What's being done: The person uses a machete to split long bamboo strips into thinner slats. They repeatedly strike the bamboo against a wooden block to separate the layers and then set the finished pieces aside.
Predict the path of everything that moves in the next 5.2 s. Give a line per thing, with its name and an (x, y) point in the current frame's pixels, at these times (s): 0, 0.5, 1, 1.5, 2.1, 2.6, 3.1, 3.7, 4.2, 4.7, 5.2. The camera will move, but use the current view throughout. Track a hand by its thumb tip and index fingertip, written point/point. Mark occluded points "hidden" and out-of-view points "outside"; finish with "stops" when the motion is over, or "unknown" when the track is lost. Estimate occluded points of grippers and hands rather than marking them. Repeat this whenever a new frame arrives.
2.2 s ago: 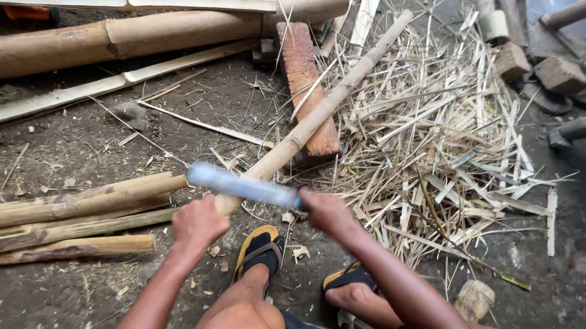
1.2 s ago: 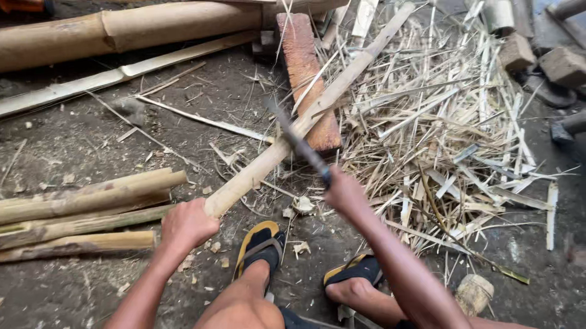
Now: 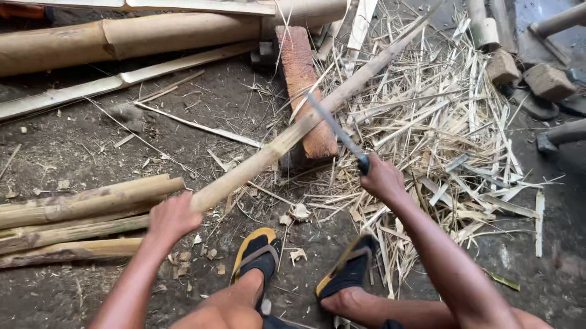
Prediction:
machete with black handle: (342, 136) (333, 136) (303, 134) (281, 164) (290, 154) (287, 146) (306, 127) (313, 129) (286, 136) (287, 144) (285, 166)
long split bamboo strip: (307, 123) (301, 125) (308, 117) (308, 118) (311, 121) (313, 116) (313, 118) (295, 124) (295, 109) (295, 112) (298, 120)
left hand: (195, 215)/(186, 205) (237, 196)/(233, 191) (250, 186)/(246, 190) (252, 184)/(249, 187) (229, 204)/(227, 206) (221, 215)/(213, 221) (206, 219)/(197, 220) (225, 183)/(214, 167) (242, 178)/(231, 188) (236, 185)/(226, 191) (206, 214)/(198, 214)
right hand: (360, 170)/(367, 166) (355, 163)/(368, 160) (320, 170)/(333, 168) (316, 181)/(328, 174) (322, 171)/(332, 166) (317, 169)/(328, 166) (336, 145)/(347, 138) (337, 155)/(350, 155) (306, 176)/(322, 172) (315, 170)/(327, 168) (327, 168)/(336, 163)

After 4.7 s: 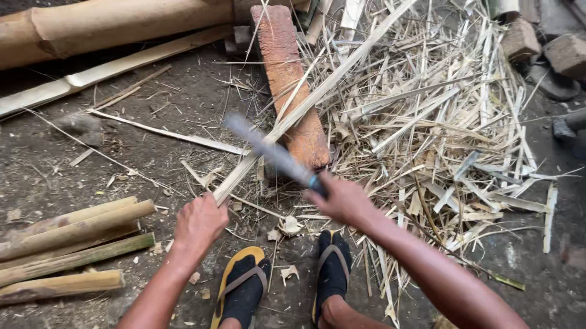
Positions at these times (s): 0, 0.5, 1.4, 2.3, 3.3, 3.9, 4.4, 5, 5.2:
machete with black handle: (281, 160) (278, 184) (265, 190) (303, 131) (308, 137) (334, 127) (340, 118) (371, 114) (260, 194)
long split bamboo strip: (293, 117) (297, 121) (297, 131) (275, 133) (260, 159) (253, 163) (224, 174) (228, 180) (258, 167)
left hand: (221, 204)/(210, 209) (187, 232)/(179, 230) (233, 207)/(231, 215) (178, 233)/(173, 236) (193, 230)/(189, 235) (230, 197)/(218, 176) (183, 205)/(177, 210) (184, 218)/(172, 225) (228, 196)/(218, 207)
right hand: (314, 194)/(328, 189) (328, 190)/(338, 181) (309, 203)/(323, 191) (339, 166)/(348, 162) (323, 187)/(334, 183) (351, 172)/(368, 162) (345, 168)/(355, 167) (374, 153)/(388, 157) (309, 206)/(323, 200)

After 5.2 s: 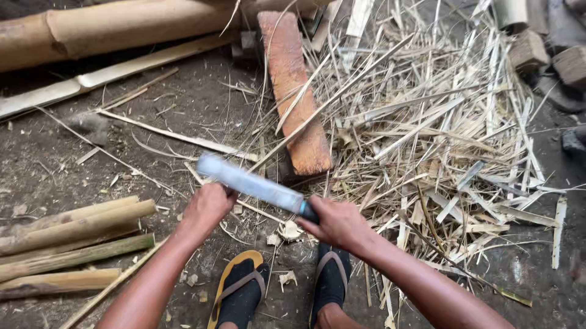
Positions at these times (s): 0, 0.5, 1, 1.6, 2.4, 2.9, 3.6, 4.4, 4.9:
machete with black handle: (263, 189) (324, 118) (401, 86) (431, 85) (307, 134) (329, 116) (287, 169) (310, 144) (265, 192)
long split bamboo strip: (261, 163) (240, 169) (240, 171) (235, 174) (255, 173) (233, 177) (249, 183) (249, 174) (257, 171)
left hand: (231, 191)/(221, 201) (208, 204)/(196, 217) (177, 224)/(166, 235) (180, 231)/(167, 230) (234, 208)/(226, 211) (194, 227)/(175, 232) (226, 204)/(222, 210) (203, 220)/(197, 223) (213, 214)/(207, 219)
right hand: (311, 201)/(325, 196) (337, 168)/(349, 166) (386, 126)/(400, 133) (421, 124)/(431, 137) (319, 183)/(333, 185) (336, 165)/(349, 165) (323, 198)/(332, 188) (334, 181)/(346, 180) (314, 202)/(326, 196)

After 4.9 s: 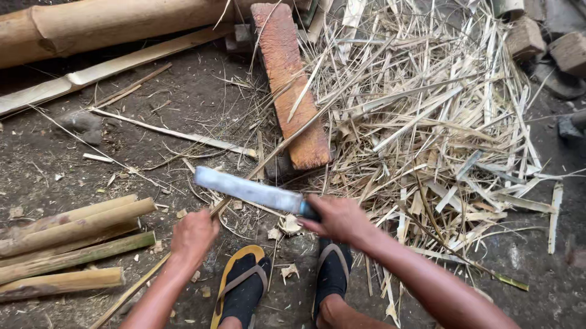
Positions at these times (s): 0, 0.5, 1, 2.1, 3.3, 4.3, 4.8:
machete with black handle: (262, 194) (293, 152) (265, 195) (466, 181) (311, 215) (304, 210) (261, 186)
long split bamboo strip: (254, 173) (237, 180) (242, 174) (242, 79) outside (45, 188) (14, 184)
left hand: (212, 218)/(206, 223) (183, 244)/(175, 240) (183, 251)/(171, 251) (181, 163)/(169, 164) (211, 160)/(232, 145) (130, 166)/(161, 138) (91, 142)/(130, 116)
right hand: (312, 202)/(323, 195) (336, 175)/(349, 169) (319, 200)/(326, 192) (437, 177)/(444, 189) (312, 285)/(322, 265) (303, 283)/(316, 264) (298, 266)/(308, 250)

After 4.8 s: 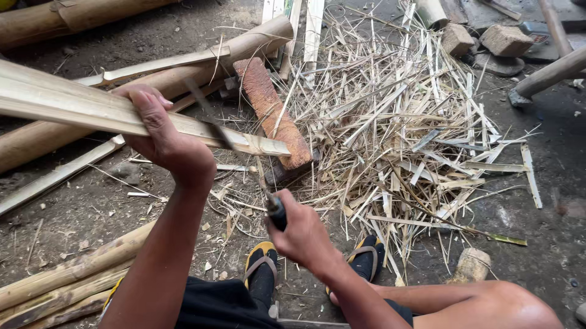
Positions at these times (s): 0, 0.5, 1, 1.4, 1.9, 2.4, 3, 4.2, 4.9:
machete with black handle: (240, 160) (282, 163) (288, 176) (307, 180) (278, 160) (273, 161) (284, 160) (260, 160) (259, 156)
long split bamboo strip: (114, 112) (112, 91) (123, 107) (125, 92) (138, 156) (121, 146) (117, 128) (167, 117) (147, 111)
left hand: (138, 95)/(150, 88) (116, 74)/(140, 81) (111, 82)/(136, 92) (108, 66)/(131, 89) (165, 127)/(182, 146) (147, 119)/(165, 139) (115, 99)/(149, 130) (86, 81)/(116, 102) (178, 80)/(194, 109)
right hand: (279, 214)/(284, 202) (286, 213)/(295, 202) (294, 214)/(300, 207) (302, 218)/(311, 210) (278, 216)/(288, 207) (275, 221)/(286, 207) (276, 217)/(289, 206) (287, 202)/(289, 196) (284, 217)/(291, 203)

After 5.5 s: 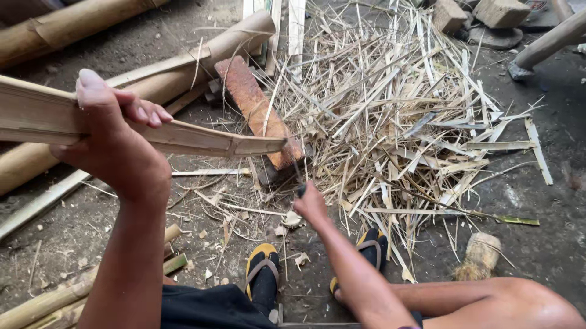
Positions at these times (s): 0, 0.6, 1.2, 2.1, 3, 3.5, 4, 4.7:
machete with black handle: (296, 166) (264, 151) (270, 169) (307, 161) (277, 151) (293, 156) (259, 123) (281, 159)
long split bamboo strip: (73, 119) (100, 112) (100, 119) (61, 98) (138, 52) (127, 56) (140, 52) (113, 67)
left hand: (93, 80)/(124, 109) (150, 100)/(168, 120) (83, 85)/(110, 111) (97, 57)/(120, 74) (173, 67)/(127, 51) (163, 55)/(113, 38) (190, 61)/(108, 37) (156, 65)/(67, 55)
right hand: (294, 200)/(297, 190) (275, 217)/(282, 209) (292, 201)/(291, 188) (312, 200)/(315, 190) (285, 193)/(292, 190) (305, 199)/(307, 191) (272, 199)/(278, 194) (286, 200)/(292, 194)

